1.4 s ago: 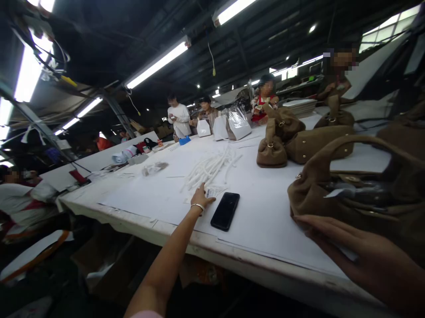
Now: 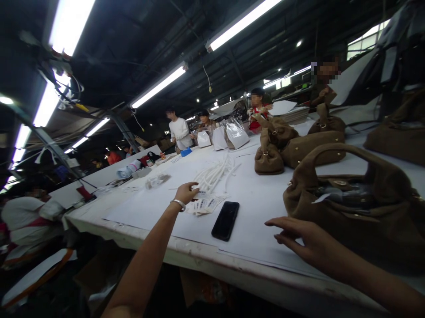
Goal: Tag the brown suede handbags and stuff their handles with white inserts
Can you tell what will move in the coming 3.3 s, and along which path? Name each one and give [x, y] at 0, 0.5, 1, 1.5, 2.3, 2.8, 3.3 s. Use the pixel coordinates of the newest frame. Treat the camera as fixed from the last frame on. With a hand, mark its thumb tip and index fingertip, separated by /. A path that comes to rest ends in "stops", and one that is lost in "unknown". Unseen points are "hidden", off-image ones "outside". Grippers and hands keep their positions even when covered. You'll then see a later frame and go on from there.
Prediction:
brown suede handbag: [355, 210] [355, 210] [355, 210] [355, 210] [355, 210] [365, 214] [375, 245]
white barcode hang tag with string: [201, 188] [211, 189] [267, 231] [290, 241] [339, 263] [384, 292] outside
left hand: [200, 188]/[198, 186] [205, 179]/[206, 177] [258, 219]/[264, 207] [287, 226]/[292, 222] [283, 200]/[281, 188] [313, 202]/[307, 197] [345, 247]/[327, 227]
right hand: [276, 234]/[265, 224] [257, 220]/[248, 210] [266, 194]/[259, 195] [282, 217]/[275, 220] [324, 225]/[320, 223] unknown

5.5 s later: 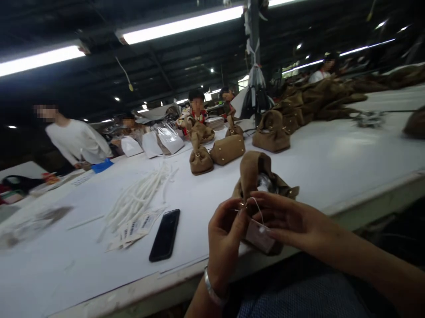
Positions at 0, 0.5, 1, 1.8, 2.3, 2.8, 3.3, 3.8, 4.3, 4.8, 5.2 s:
brown suede handbag: [262, 194] [262, 197] [261, 197] [261, 196] [261, 196] [261, 196] [263, 201] [264, 203] [261, 198] stops
white barcode hang tag with string: [260, 237] [262, 251] [265, 251] [278, 245] [276, 246] [261, 252] [247, 255] [250, 267] [259, 252] [269, 251] [268, 257]
left hand: [245, 212]/[241, 201] [250, 216]/[247, 208] [250, 217]/[247, 208] [248, 218]/[249, 213] [259, 221]/[261, 216] [258, 220]/[261, 216] [244, 222]/[243, 218] [234, 221]/[234, 216] [253, 228]/[247, 214] [265, 234]/[263, 218] [268, 235]/[267, 222]
right hand: [268, 230]/[252, 197] [272, 228]/[258, 217] [271, 229]/[260, 218] [278, 224]/[273, 213] [273, 220]/[271, 206] [274, 225]/[268, 217] [267, 248]/[254, 239] [254, 255]/[244, 246] [267, 240]/[263, 235] [273, 230]/[270, 225] [275, 230]/[271, 223]

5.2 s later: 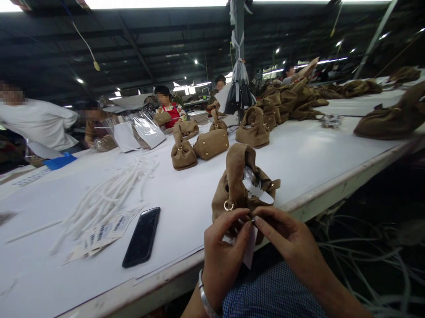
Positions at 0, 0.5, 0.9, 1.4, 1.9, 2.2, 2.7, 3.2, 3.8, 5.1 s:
white barcode hang tag with string: [250, 247] [251, 239] [252, 236] [251, 238] [249, 238] [248, 238] [250, 237] [248, 237] [247, 235] [254, 265]
left hand: [250, 226]/[249, 213] [247, 224]/[246, 210] [247, 225]/[249, 211] [247, 225]/[248, 213] [245, 224]/[248, 211] [245, 222]/[247, 210] [247, 224]/[250, 211] [245, 225]/[250, 213] [244, 228]/[246, 217] [234, 224]/[231, 208]
right hand: [256, 221]/[253, 214] [256, 221]/[255, 212] [258, 222]/[256, 217] [257, 223]/[257, 219] [255, 220]/[255, 217] [254, 220]/[253, 215] [255, 221]/[254, 216] [254, 224]/[253, 219] [253, 224]/[253, 219] [253, 247]/[239, 223]

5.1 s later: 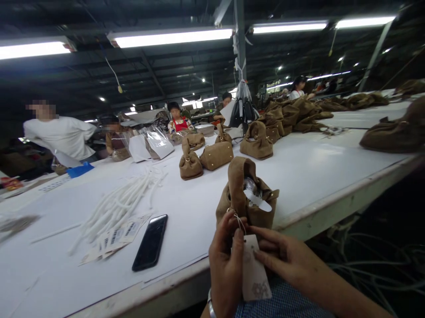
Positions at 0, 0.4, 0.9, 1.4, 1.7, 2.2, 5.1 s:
brown suede handbag: [246, 201] [242, 207] [243, 203] [241, 205] [241, 207] [242, 212] [241, 210]
white barcode hang tag with string: [254, 269] [278, 217] [256, 183] [236, 203] [241, 212] [240, 212] [241, 208]
left hand: [236, 230]/[234, 215] [253, 234]/[254, 222] [267, 209]/[258, 204] [251, 230]/[249, 219] [256, 230]/[259, 227] [257, 235]/[261, 238] unknown
right hand: [253, 251]/[241, 230] [268, 199]/[254, 195] [249, 175]/[244, 176] [239, 200]/[233, 198] [256, 213]/[237, 213] [253, 216]/[237, 213] [249, 215]/[236, 213]

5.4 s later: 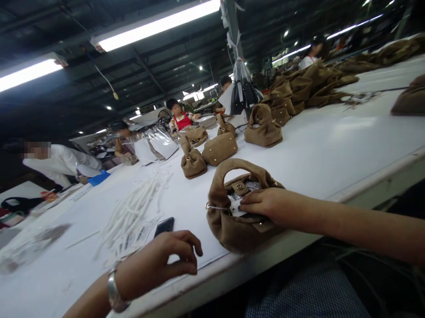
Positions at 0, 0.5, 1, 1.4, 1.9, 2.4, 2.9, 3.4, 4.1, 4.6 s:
brown suede handbag: [244, 208] [241, 206] [244, 204] [239, 202] [238, 201] [243, 204] [250, 210] [265, 224] [267, 226] [261, 221]
white barcode hang tag with string: [239, 206] [239, 203] [242, 197] [241, 199] [240, 197] hidden hidden hidden hidden hidden
left hand: [197, 265]/[197, 274] [219, 282]/[222, 275] [257, 236]/[246, 211] [246, 223]/[245, 221] [218, 179]/[220, 177] [239, 190]/[239, 181] [240, 195]/[239, 184] [239, 214]/[246, 198] [245, 219]/[245, 210] [240, 219]/[242, 212]
right hand: [254, 213]/[237, 212] [255, 208]/[241, 208] [269, 209]/[245, 205] [262, 213]/[244, 207] [245, 204]/[246, 202] [249, 203]/[241, 195] [259, 242]/[249, 212] [269, 228]/[251, 223] [286, 242]/[258, 235] [263, 233]/[252, 226]

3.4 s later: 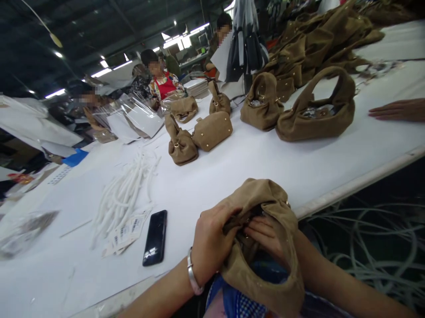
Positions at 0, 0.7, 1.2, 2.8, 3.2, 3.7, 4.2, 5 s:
brown suede handbag: [260, 238] [262, 238] [256, 233] [244, 216] [240, 211] [238, 212] [232, 212] [244, 218]
left hand: [235, 226]/[243, 212] [241, 234]/[242, 225] [236, 233]/[238, 225] [226, 218]/[229, 212] [226, 214]/[225, 209] [211, 202]/[214, 201] [221, 207]/[213, 200] [223, 211]/[220, 199]
right hand: [263, 239]/[245, 231] [277, 248]/[251, 241] [256, 241]/[246, 232] [237, 214]/[236, 212] [231, 199]/[228, 196] [247, 204]/[239, 201] [242, 226]/[234, 212] [242, 217]/[236, 205]

